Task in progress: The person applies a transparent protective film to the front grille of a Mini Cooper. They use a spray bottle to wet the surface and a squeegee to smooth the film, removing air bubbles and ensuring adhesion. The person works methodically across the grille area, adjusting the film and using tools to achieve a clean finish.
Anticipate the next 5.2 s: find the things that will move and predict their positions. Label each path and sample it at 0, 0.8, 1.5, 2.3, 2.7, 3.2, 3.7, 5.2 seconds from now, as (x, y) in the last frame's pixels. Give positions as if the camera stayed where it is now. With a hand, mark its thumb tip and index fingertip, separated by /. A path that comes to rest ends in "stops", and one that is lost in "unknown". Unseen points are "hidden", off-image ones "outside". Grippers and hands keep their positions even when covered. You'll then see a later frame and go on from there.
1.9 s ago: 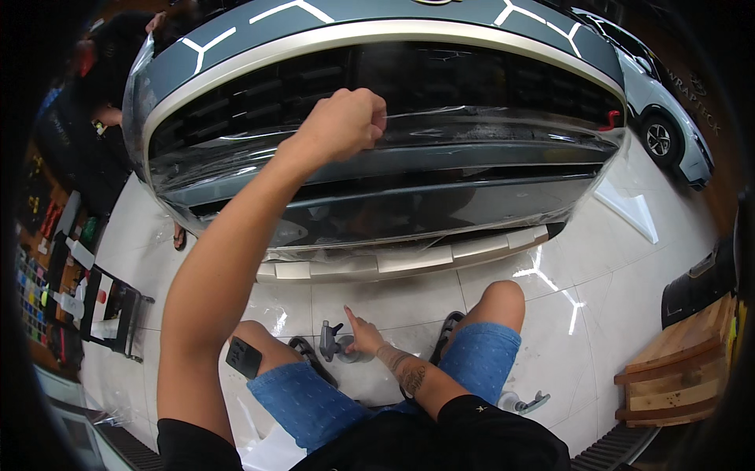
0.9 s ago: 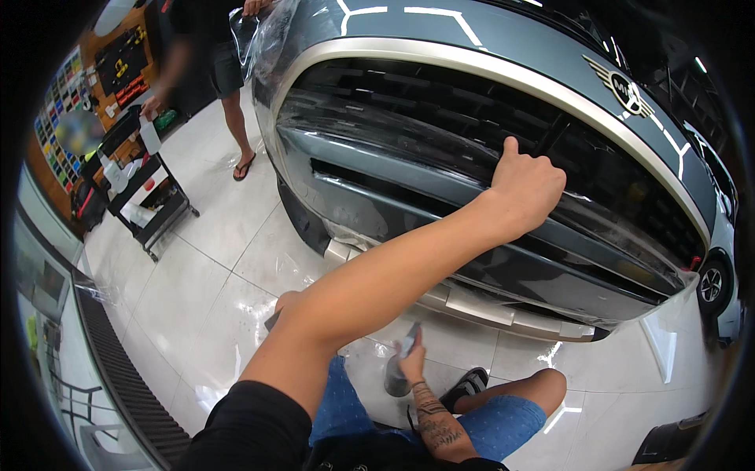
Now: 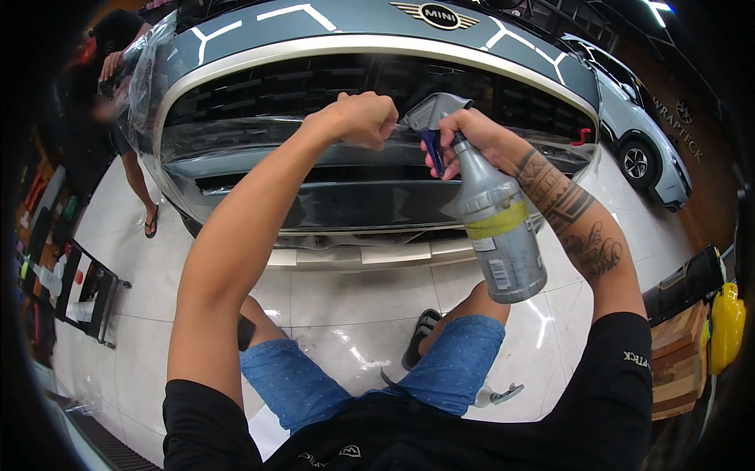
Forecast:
grey spray bottle with yellow band: (493, 215) (434, 220) (387, 219) (305, 212) (283, 217) (261, 220) (264, 223) (262, 229)
transparent protective film: (377, 171) (355, 176) (337, 180) (365, 172) (362, 170) (335, 181) (337, 180) (334, 165)
left hand: (372, 149)/(372, 139) (317, 140)/(327, 136) (268, 147)/(270, 139) (203, 148)/(207, 143) (201, 150)/(208, 148) (177, 146)/(185, 142) (183, 137)/(185, 135) (145, 116)/(144, 114)
right hand: (444, 139)/(426, 147) (382, 143)/(366, 149) (341, 138)/(331, 145) (271, 131)/(265, 135) (235, 141)/(232, 148) (226, 137)/(217, 147) (228, 150)/(219, 157) (229, 164)/(216, 169)

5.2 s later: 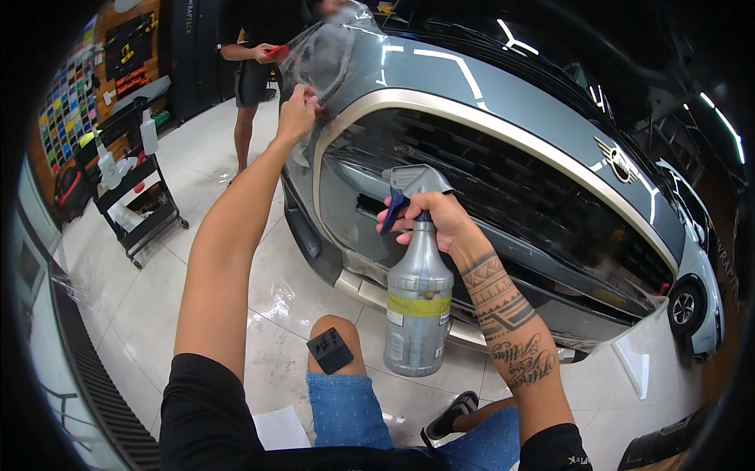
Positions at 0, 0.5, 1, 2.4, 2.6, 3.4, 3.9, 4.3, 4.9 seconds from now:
grey spray bottle with yellow band: (419, 288) (418, 288) (422, 283) (381, 274) (403, 341) (527, 426) (535, 426) stops
black squeegee: (330, 350) (330, 350) (330, 350) (330, 350) (330, 350) (330, 350) (429, 373) (574, 334) (579, 298)
transparent protective film: (466, 241) (471, 256) (475, 253) (481, 254) (491, 259) (522, 275) (522, 275) (522, 275) (534, 270)
left hand: (315, 95)/(312, 93) (336, 123)/(341, 116) (332, 160)/(343, 146) (355, 158)/(355, 152) (339, 152)/(341, 148) (364, 337)/(369, 308) (430, 377)/(436, 358) (554, 275)/(581, 250) (551, 256)/(558, 253)
right hand: (412, 212)/(388, 204) (417, 218)/(394, 206) (426, 208)/(404, 196) (376, 190)/(369, 188) (389, 265)/(389, 249) (533, 415)/(534, 420) (518, 423)/(530, 414) (570, 328)/(568, 315) (575, 301)/(575, 288)

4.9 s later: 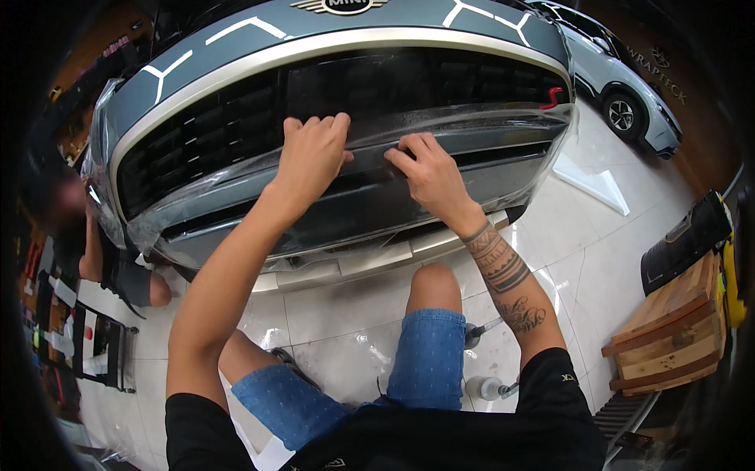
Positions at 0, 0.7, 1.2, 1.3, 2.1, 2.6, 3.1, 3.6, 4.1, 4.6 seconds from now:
black squeegee: (401, 161) (353, 192) (455, 145) (413, 164) (395, 153) (384, 142) (384, 138) (354, 148) (353, 148) (336, 163)
transparent protective film: (366, 162) (373, 159) (377, 160) (375, 162) (370, 168) (348, 175) (349, 174) (337, 178) (324, 180) (324, 180)
left hand: (338, 143)/(342, 133) (343, 139)/(343, 130) (353, 149)/(345, 129) (353, 149)/(345, 129) (352, 147)/(348, 131) (310, 159)/(304, 143) (298, 149)/(298, 145) (302, 154)/(301, 146) (293, 201)/(293, 168) (299, 208)/(293, 164)
right hand: (410, 167)/(394, 154) (353, 193)/(351, 180) (442, 145)/(447, 146) (409, 158)/(416, 155) (408, 160)/(391, 148) (395, 143)/(392, 144) (396, 146)/(389, 143) (363, 150)/(360, 146) (364, 149)/(364, 149) (352, 162)/(341, 159)

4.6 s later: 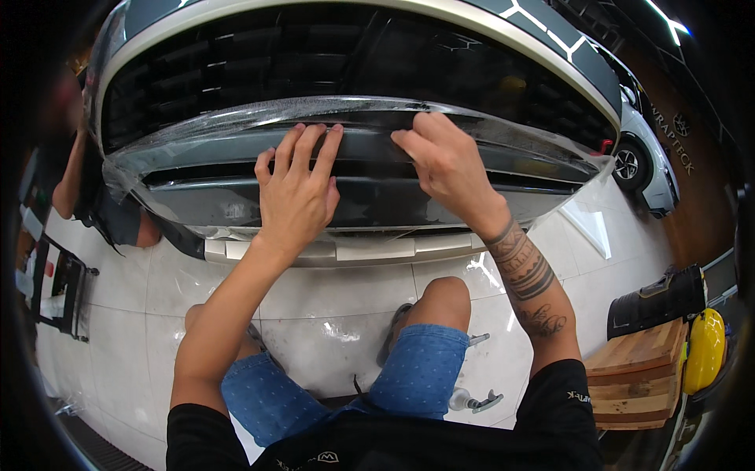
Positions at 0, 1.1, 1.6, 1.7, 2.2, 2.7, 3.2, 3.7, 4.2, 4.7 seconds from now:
black squeegee: (402, 146) (337, 148) (459, 145) (461, 143) (450, 145) (343, 141) (337, 155) (259, 135) (258, 140) (249, 157)
transparent protective film: (360, 159) (360, 159) (360, 159) (363, 153) (365, 154) (335, 157) (324, 153) (316, 156) (307, 144) (303, 136)
left hand: (325, 181)/(340, 127) (312, 187)/(325, 134) (268, 141)/(275, 101) (278, 124)/(284, 97) (284, 114)/(287, 102) (292, 113)/(295, 100) (255, 113)/(280, 89) (239, 113)/(263, 87) (159, 120)/(163, 112) (142, 133)/(151, 123)
right hand: (415, 149)/(405, 142) (349, 149)/(354, 145) (469, 151)/(459, 140) (469, 150)/(461, 141) (456, 155)/(440, 138) (355, 141)/(350, 140) (349, 166)/(319, 157) (265, 143)/(242, 133) (276, 144)/(246, 136) (264, 160)/(234, 156)

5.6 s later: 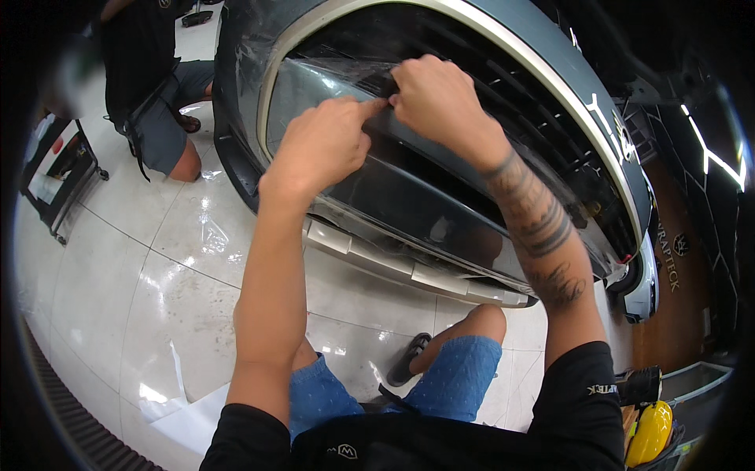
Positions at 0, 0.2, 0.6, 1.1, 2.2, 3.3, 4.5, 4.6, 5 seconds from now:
black squeegee: (390, 89) (422, 107) (478, 143) (553, 218) (513, 209) (458, 147) (557, 230) stops
left hand: (352, 127)/(374, 102) (351, 131)/(369, 103) (345, 131)/(374, 94) (337, 125)/(361, 91) (351, 130)/(372, 93) (354, 134)/(372, 95) (360, 145)/(368, 99) (361, 148)/(369, 100) (366, 150)/(374, 100)
right hand: (397, 99)/(398, 89) (385, 94)/(390, 85) (480, 153)/(482, 147) (554, 225)/(555, 217) (514, 206)/(508, 189) (461, 153)/(460, 142) (560, 238)/(558, 221) stops

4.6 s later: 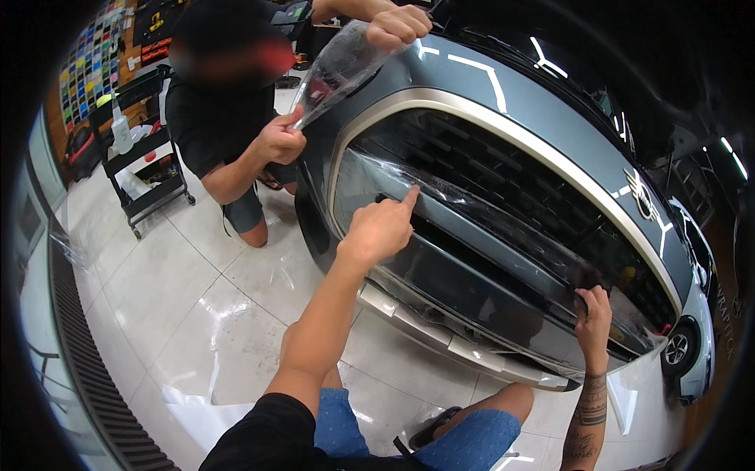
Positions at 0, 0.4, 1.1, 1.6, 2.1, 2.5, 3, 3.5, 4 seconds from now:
black squeegee: (583, 303) (583, 301) (582, 302) (517, 271) (463, 223) (448, 207) (426, 193) (392, 172) (375, 152)
transparent protective film: (490, 259) (490, 259) (490, 259) (484, 258) (474, 254) (468, 248) (465, 248) (466, 251) (466, 243)
left hand: (401, 224)/(411, 186) (405, 226)/(415, 186) (407, 224)/(415, 188) (408, 193)/(420, 162) (386, 177)/(407, 145) (369, 168)/(388, 139) (345, 158)/(358, 135) (346, 162)/(349, 131) (359, 180)/(363, 160)
right hand: (585, 313)/(581, 294) (583, 309)/(582, 295) (582, 311)/(580, 294) (516, 277)/(511, 257) (468, 233)/(461, 215) (448, 214)/(444, 201) (425, 201)/(422, 193) (393, 175)/(393, 173) (378, 156)/(383, 155)

